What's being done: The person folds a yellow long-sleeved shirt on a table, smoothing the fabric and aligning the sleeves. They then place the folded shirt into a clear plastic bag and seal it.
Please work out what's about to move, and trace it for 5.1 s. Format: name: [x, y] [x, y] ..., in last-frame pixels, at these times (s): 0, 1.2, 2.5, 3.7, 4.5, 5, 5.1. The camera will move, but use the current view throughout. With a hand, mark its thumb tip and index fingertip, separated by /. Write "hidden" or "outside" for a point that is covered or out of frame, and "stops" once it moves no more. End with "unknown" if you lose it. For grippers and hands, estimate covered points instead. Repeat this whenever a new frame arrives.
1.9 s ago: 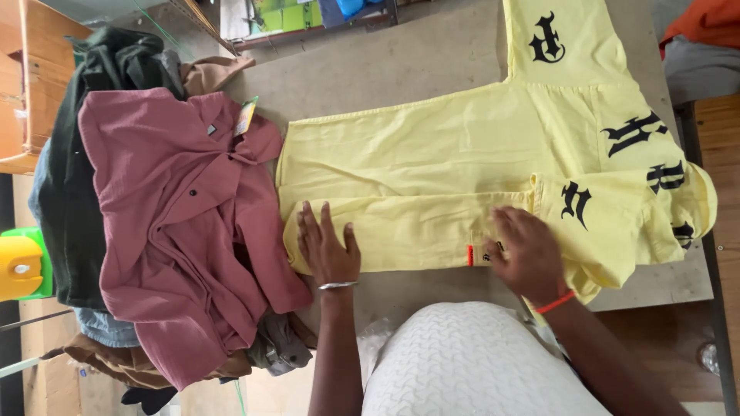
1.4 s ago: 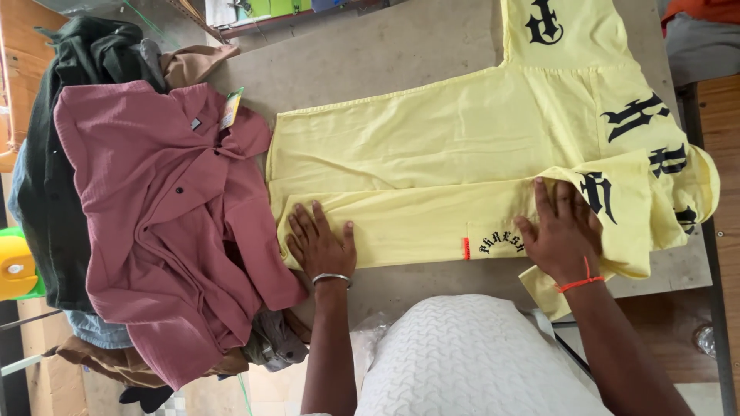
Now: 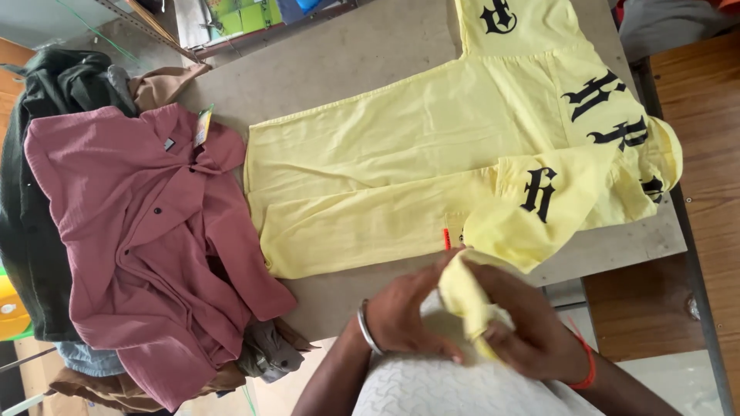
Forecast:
yellow long-sleeved shirt: [462, 162] [463, 164] [461, 166] [478, 163] [470, 169] stops
left hand: [457, 354]/[459, 250] [308, 248]/[305, 225] [290, 244]/[254, 211] [326, 234]/[297, 214] [317, 240]/[290, 218] stops
right hand: [489, 312]/[477, 261] [539, 227]/[567, 191] [544, 222]/[567, 187] [577, 190]/[609, 158] [554, 204]/[590, 167] [567, 195]/[608, 165] [567, 196]/[607, 166]

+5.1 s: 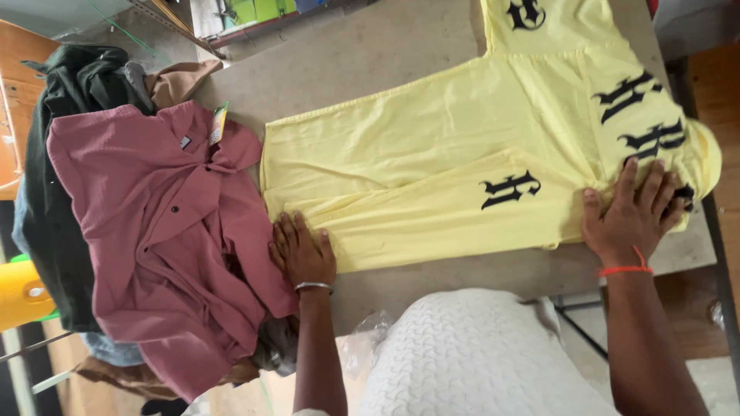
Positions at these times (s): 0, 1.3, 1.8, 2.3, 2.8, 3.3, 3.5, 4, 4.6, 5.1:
yellow long-sleeved shirt: [486, 162] [475, 180] [481, 171] [489, 199] [489, 201] [487, 198] [485, 195] [483, 188] stops
left hand: [323, 230]/[296, 210] [277, 143]/[272, 139] [266, 172]/[259, 174] [306, 243]/[299, 237] [355, 247]/[323, 212] [354, 246]/[318, 212] [367, 193]/[348, 154] [407, 120]/[416, 109] [316, 203]/[334, 178] [301, 234]/[304, 194]
right hand: [587, 191]/[633, 160] [576, 62]/[593, 60] [619, 68]/[627, 78] [629, 179]/[647, 162] [502, 109]/[543, 71] [519, 104]/[511, 96] [492, 178]/[485, 169] [504, 187]/[493, 168] [526, 198]/[513, 171] [524, 205]/[512, 160]

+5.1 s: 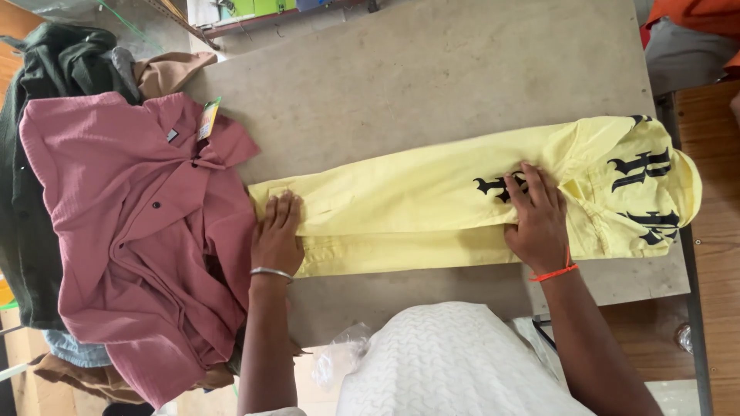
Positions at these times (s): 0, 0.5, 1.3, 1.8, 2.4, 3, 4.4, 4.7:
yellow long-sleeved shirt: [480, 202] [478, 202] [485, 175] [489, 147] [489, 143] [484, 148] [528, 138] [531, 132]
left hand: [288, 236]/[294, 195] [289, 236]/[291, 203] [317, 215]/[293, 194] [309, 244]/[293, 232] [313, 230]/[279, 234] [327, 246]/[270, 238] [458, 161]/[441, 87] [436, 136]/[405, 91]
right hand: [515, 222]/[507, 176] [486, 231]/[502, 179] [503, 137]/[537, 99] [461, 122]/[493, 77] [417, 175]/[425, 138] [418, 187]/[406, 126] [541, 230]/[540, 204] [483, 228]/[519, 192]

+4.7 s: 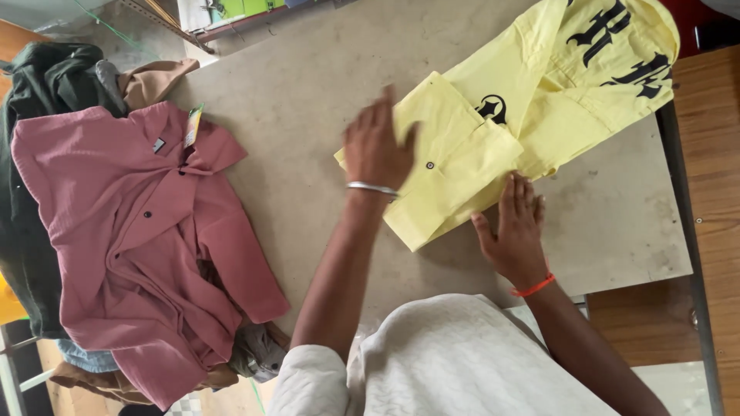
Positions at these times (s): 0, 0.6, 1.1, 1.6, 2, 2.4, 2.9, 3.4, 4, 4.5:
yellow long-sleeved shirt: [515, 116] [469, 130] [482, 141] [473, 148] [474, 150] [474, 146] [479, 146] [475, 137] [463, 129] [458, 135]
left hand: [420, 126]/[386, 84] [393, 242]/[376, 233] [408, 197]/[391, 183] [411, 189]/[390, 166] [415, 190]/[405, 174] [411, 171]/[407, 156] [417, 191]/[408, 171] [450, 185]/[446, 144] [449, 180]/[435, 142] [417, 294]/[410, 238]
right hand: [476, 215]/[510, 177] [485, 217]/[501, 185] [494, 190]/[513, 197] [497, 195]/[511, 191] [493, 199]/[504, 199] [519, 199]/[526, 188] [512, 215]/[549, 165] [469, 190]/[496, 152] [459, 179]/[472, 138] [488, 294]/[491, 247]

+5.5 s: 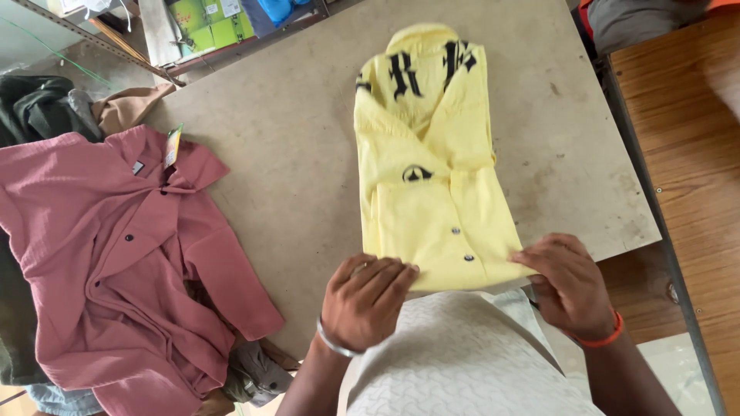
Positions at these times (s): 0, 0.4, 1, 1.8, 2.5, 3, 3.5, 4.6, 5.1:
yellow long-sleeved shirt: [430, 168] [432, 189] [420, 167] [425, 204] [430, 166] [423, 196] [431, 190] [402, 166] [408, 171]
left hand: [401, 276]/[409, 267] [390, 268]/[406, 253] [365, 133]/[372, 126] [394, 174]/[375, 161] [378, 240]/[387, 230] [367, 260]/[360, 246] [378, 188]/[351, 166] [350, 202]/[313, 182] [363, 209]/[349, 188]
right hand: [535, 268]/[518, 255] [534, 243]/[521, 231] [459, 106]/[454, 103] [449, 162]/[459, 143] [520, 211]/[516, 199] [462, 221]/[459, 189] [417, 186]/[405, 155] [449, 171]/[473, 173] [455, 184]/[470, 165]

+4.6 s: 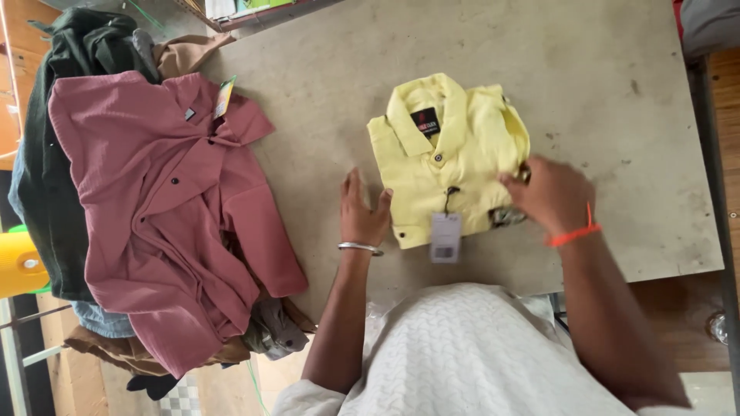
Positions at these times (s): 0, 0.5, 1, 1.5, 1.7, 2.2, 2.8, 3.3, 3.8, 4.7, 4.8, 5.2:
yellow long-sleeved shirt: [449, 164] [455, 170] [453, 173] [452, 173] [457, 173] [454, 171] [461, 173] [454, 176] [454, 178] [457, 188] stops
left hand: [387, 192]/[354, 167] [400, 201]/[390, 178] [399, 206]/[386, 177] [403, 206]/[388, 178] [406, 209]/[391, 178] [442, 168]/[418, 131] [445, 183]/[433, 146] [452, 182]/[429, 140] [451, 185]/[425, 142] [400, 321]/[400, 287] [395, 327]/[395, 292] [373, 319]/[376, 312]
right hand: [498, 176]/[521, 181] [503, 191]/[522, 174] [503, 184]/[510, 179] [484, 168]/[499, 154] [501, 168]/[510, 156] [472, 146]/[488, 109] [463, 175]/[475, 131] [462, 181]/[472, 141] [456, 182]/[463, 148] [467, 230]/[470, 200] [467, 231]/[469, 200] [462, 243]/[469, 207]

